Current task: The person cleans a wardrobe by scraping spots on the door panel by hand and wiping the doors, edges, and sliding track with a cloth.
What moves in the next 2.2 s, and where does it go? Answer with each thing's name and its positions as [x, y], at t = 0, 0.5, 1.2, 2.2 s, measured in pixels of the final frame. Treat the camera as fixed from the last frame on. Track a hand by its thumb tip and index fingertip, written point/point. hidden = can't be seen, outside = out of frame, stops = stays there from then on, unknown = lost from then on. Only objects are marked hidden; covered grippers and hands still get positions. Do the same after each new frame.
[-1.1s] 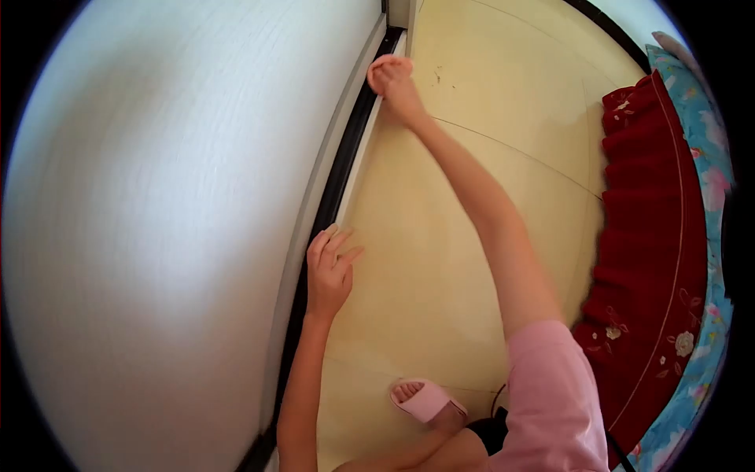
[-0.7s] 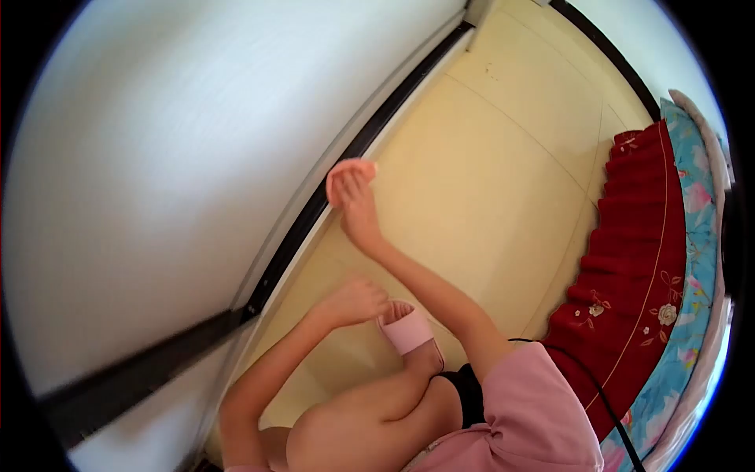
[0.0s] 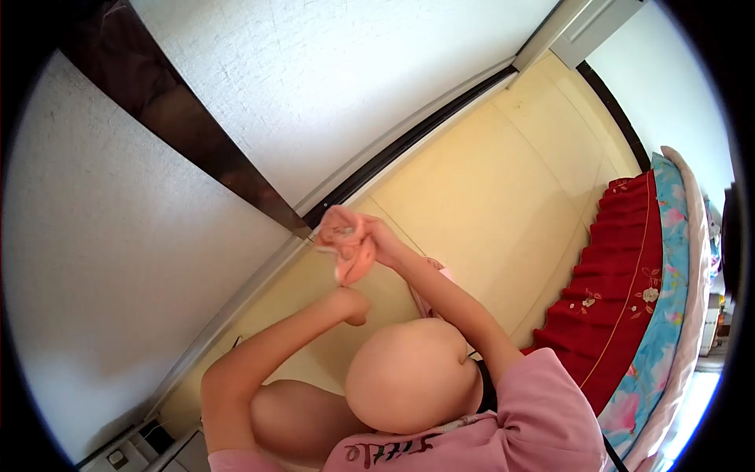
peach cleaning cloth: [346, 242] [469, 164] hidden hidden
left hand: [357, 322]/[357, 312] [406, 166]/[426, 198] unknown
right hand: [351, 235]/[336, 221] [509, 138]/[490, 127] unknown

